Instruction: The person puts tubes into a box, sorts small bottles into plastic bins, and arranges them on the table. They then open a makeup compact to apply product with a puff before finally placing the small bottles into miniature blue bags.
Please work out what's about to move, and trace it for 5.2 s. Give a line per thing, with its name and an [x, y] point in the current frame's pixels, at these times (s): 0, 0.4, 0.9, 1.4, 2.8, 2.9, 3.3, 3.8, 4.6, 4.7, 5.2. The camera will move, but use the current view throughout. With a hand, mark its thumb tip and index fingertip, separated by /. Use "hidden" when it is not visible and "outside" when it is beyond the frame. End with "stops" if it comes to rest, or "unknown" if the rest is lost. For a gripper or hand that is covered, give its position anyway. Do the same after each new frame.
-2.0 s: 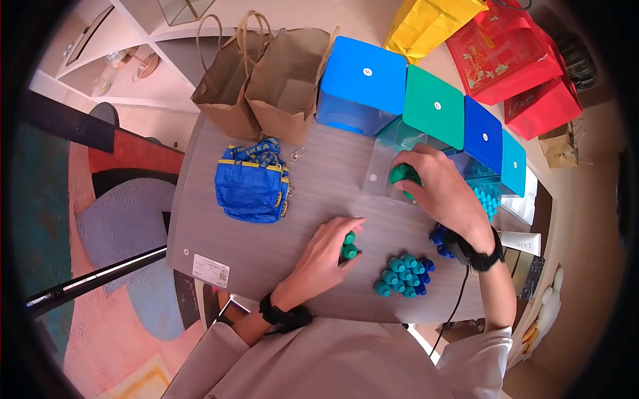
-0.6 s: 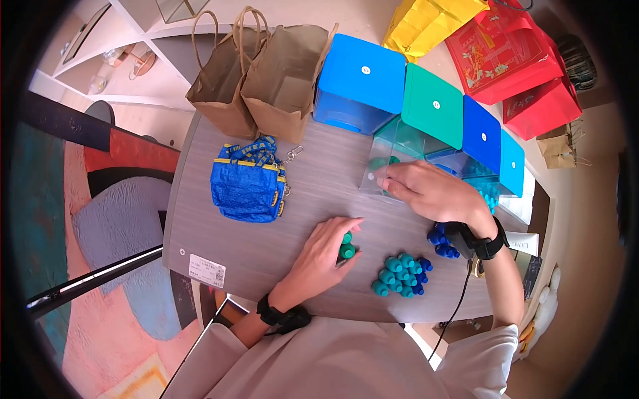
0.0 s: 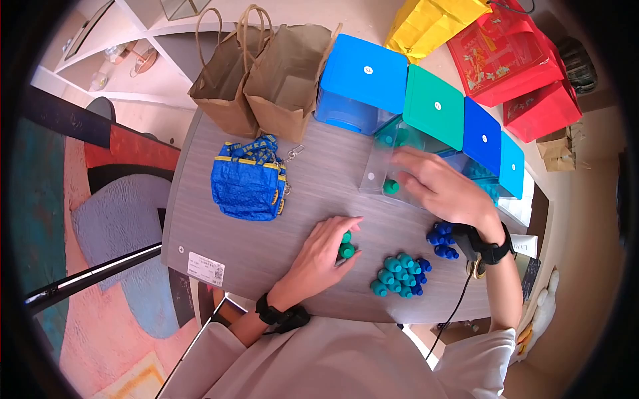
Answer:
few small green bottles: [346, 237] [346, 237] [346, 237] [345, 242] [410, 154] [411, 154] [416, 163] [419, 156] [419, 156] [419, 156] hidden
pair of small green bottles: [346, 250] [346, 250] [346, 250] [346, 250] [346, 250] [346, 250] [346, 250] [346, 250] [326, 261] [330, 261] [395, 171]
left hand: [356, 253]/[362, 218] [355, 254]/[363, 219] [356, 257]/[364, 222] [349, 255]/[357, 210] [347, 249]/[357, 209] [347, 249]/[358, 210] [347, 249]/[358, 210] [344, 250]/[357, 210] [324, 272]/[318, 222] [331, 275]/[318, 225] [342, 282]/[324, 223]
right hand: [400, 177]/[389, 155] [389, 192]/[396, 199] [389, 174]/[399, 176] [364, 272]/[357, 261] [415, 176]/[418, 177] [415, 177]/[419, 180] [433, 183]/[428, 178] [427, 192]/[424, 187] [340, 279]/[327, 268] [346, 281]/[330, 267] [402, 179]/[394, 166]

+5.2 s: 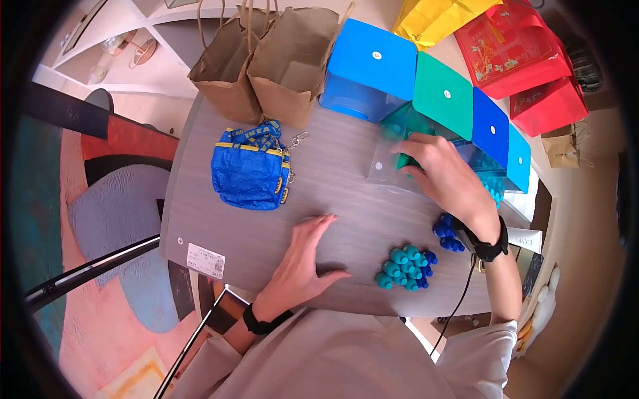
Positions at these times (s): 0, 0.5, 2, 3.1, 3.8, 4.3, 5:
clear drawer of green bin: [401, 155] [401, 155] [408, 144] [425, 131] stops
pair of small green bottles: [403, 160] [396, 159] [412, 138] hidden hidden hidden hidden
left hand: [347, 274]/[330, 213] [348, 273]/[334, 213] [346, 268]/[338, 212] [345, 264]/[343, 218] [346, 263]/[348, 223] [372, 261]/[393, 229] [488, 160]/[494, 147]
right hand: [410, 168]/[403, 154] [422, 171]/[411, 152] [430, 179]/[442, 109] [442, 225]/[449, 200] [436, 239]/[442, 230] [459, 229]/[466, 211] [473, 175]/[466, 163]

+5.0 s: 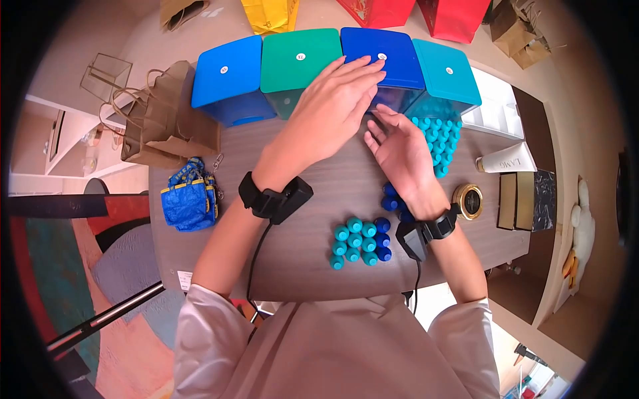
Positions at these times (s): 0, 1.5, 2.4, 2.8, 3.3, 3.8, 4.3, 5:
clear drawer of dark blue bin: [391, 100] [378, 117] [385, 132] stops
bunch of small dark blue bottles: [390, 198] [390, 198] [396, 197] [399, 197] [408, 180] [381, 93] [376, 94] [369, 96]
few small dark blue bottles: [401, 187] [401, 187] [401, 187] [401, 187] [406, 188] [411, 189] [404, 195] [410, 198]
left hand: [374, 91]/[384, 72] [379, 161]/[376, 153] [389, 204]/[393, 191] [380, 206]/[390, 196] [396, 194]/[410, 173] [383, 130]/[393, 118] [382, 121]/[397, 113] [385, 133]/[373, 136]
right hand: [388, 115]/[379, 107] [391, 214]/[396, 182] [408, 212]/[404, 186] [408, 209]/[405, 180] [419, 211]/[407, 190] [416, 205]/[409, 192] [406, 211]/[394, 195] [411, 214]/[397, 197]

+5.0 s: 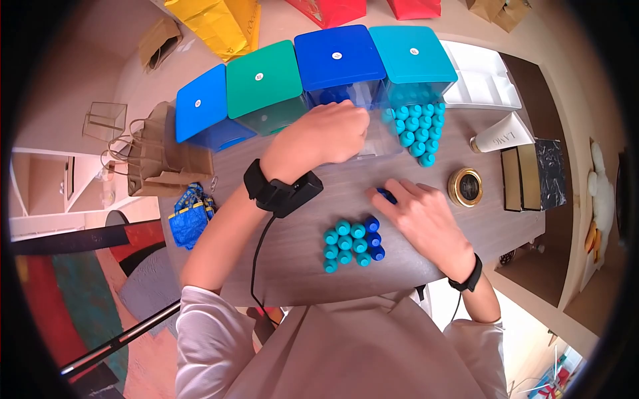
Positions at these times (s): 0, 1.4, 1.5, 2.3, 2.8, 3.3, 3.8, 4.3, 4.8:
few small dark blue bottles: [386, 196] [338, 113] [336, 113] [327, 118] [336, 119] [344, 120] [326, 120] [331, 108] [319, 111]
left hand: [355, 132]/[346, 136] [318, 164]/[315, 147] [317, 165]/[313, 148] [314, 169]/[314, 146] [305, 157]/[306, 140] [306, 164]/[303, 139] [317, 173]/[317, 146] [304, 159]/[307, 128] [300, 157]/[301, 117]
right hand: [395, 210]/[377, 195] [362, 119]/[359, 110] [362, 119]/[359, 109] [368, 130]/[357, 122] [336, 158]/[332, 140] [372, 125]/[365, 117] [368, 120]/[357, 117] [366, 137]/[346, 133] [348, 134]/[329, 120]

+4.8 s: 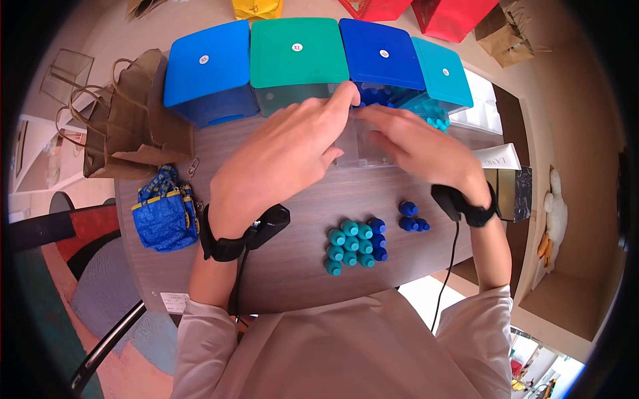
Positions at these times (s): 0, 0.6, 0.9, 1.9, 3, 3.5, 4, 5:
clear drawer of dark blue bin: [370, 133] [370, 133] [370, 133] [370, 133] [370, 133] [370, 133] [370, 133] [372, 102]
pair of small dark blue bottles: [407, 216] [409, 214] [402, 212] [365, 128] [361, 129] [360, 124] stops
left hand: [332, 150]/[348, 107] [366, 172]/[360, 122] [373, 133]/[361, 101] [328, 103]/[372, 69] [326, 107]/[378, 68] unknown
right hand: [382, 135]/[362, 116] [405, 226]/[411, 197] [408, 224]/[403, 203] [365, 137]/[357, 119] [370, 141]/[372, 133] [373, 142]/[353, 137] [401, 173]/[392, 99] [390, 110]/[391, 72]

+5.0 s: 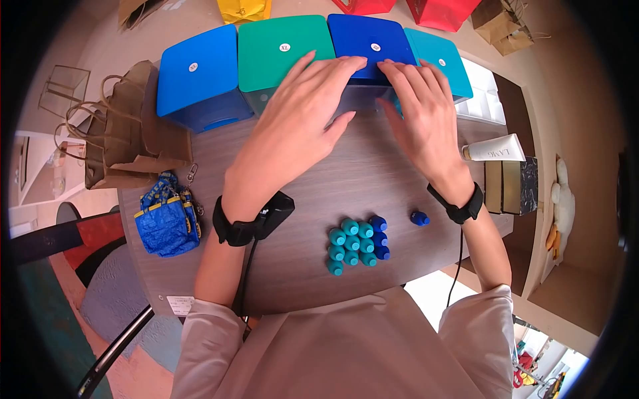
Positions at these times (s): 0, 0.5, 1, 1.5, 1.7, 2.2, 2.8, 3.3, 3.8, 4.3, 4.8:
clear drawer of dark blue bin: [366, 98] [366, 94] [366, 94] [366, 94] [366, 94] [366, 94] [366, 94] [373, 105] [377, 124] stops
small dark blue bottle: [419, 218] [419, 218] [419, 218] [414, 222] [403, 227] [402, 229] [402, 233] [402, 233] [402, 233] [442, 158] [378, 119]
left hand: [349, 111]/[364, 61] [332, 99]/[362, 58] [331, 97]/[365, 60] [332, 95]/[363, 61] [336, 96]/[367, 64] [359, 192]/[386, 161] [367, 106]/[389, 77] [373, 75]/[376, 60] [360, 92]/[379, 75] [363, 163]/[385, 71] [360, 155]/[382, 66]
right hand: [386, 105]/[382, 65] [424, 116]/[430, 83] [448, 176]/[451, 161] [411, 234]/[410, 211] [403, 239]/[399, 215] [400, 239]/[396, 215] [402, 205]/[400, 178] [383, 123]/[374, 113] [404, 232]/[405, 214] [436, 171]/[430, 155] [380, 120]/[372, 118]

